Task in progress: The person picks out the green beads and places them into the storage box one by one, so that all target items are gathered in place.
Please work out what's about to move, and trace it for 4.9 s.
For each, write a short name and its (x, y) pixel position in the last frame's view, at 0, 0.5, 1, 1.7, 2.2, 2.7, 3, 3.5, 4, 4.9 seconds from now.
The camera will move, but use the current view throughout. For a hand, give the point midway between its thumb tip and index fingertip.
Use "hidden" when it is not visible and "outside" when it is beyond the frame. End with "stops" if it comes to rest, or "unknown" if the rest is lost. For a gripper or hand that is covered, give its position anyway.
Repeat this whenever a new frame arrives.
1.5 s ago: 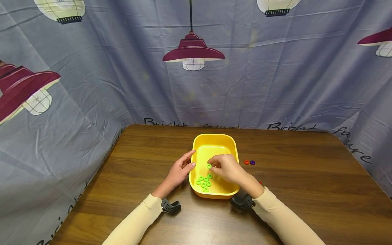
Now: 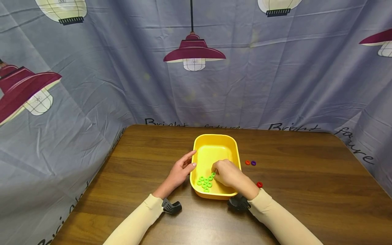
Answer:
green ring bead: (251, 183) (251, 183) (251, 183) (251, 183) (251, 183) (251, 183) (251, 183) (251, 183) (251, 182) (252, 175)
right hand: (219, 177) (219, 178) (219, 179) (217, 166) (242, 161) (254, 176) (254, 182) (255, 186) (255, 185) (256, 178)

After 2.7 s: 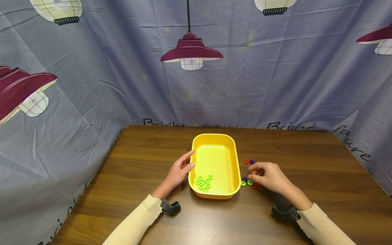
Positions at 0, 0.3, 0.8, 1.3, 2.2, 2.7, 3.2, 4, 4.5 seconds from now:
green ring bead: (250, 182) (250, 182) (250, 182) (250, 181) (250, 174) (247, 165) (230, 160) (212, 168) (212, 174)
right hand: (253, 175) (253, 181) (254, 185) (254, 185) (254, 177) (251, 167) (234, 162) (216, 170) (216, 177)

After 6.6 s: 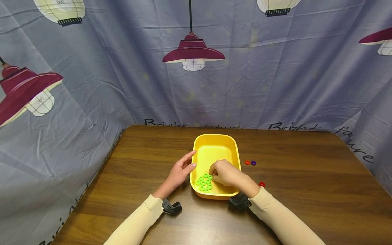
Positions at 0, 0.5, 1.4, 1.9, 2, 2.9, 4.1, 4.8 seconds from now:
green ring bead: (244, 184) (244, 184) (244, 184) (244, 184) (244, 184) (244, 184) (245, 184) (247, 173)
right hand: (218, 179) (216, 174) (246, 164) (254, 174) (254, 176) (249, 185) (249, 187) (251, 176)

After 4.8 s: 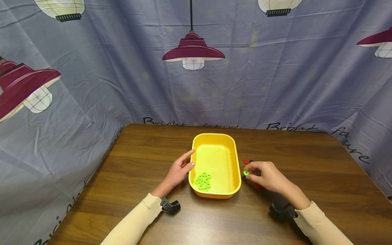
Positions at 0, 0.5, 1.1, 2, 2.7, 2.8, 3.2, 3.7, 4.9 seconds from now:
green ring bead: (246, 173) (240, 162) (227, 158) (211, 165) (209, 171) (209, 171) (210, 171) (211, 173) (209, 173)
right hand: (250, 176) (244, 165) (229, 159) (215, 168) (213, 172) (213, 172) (216, 172) stops

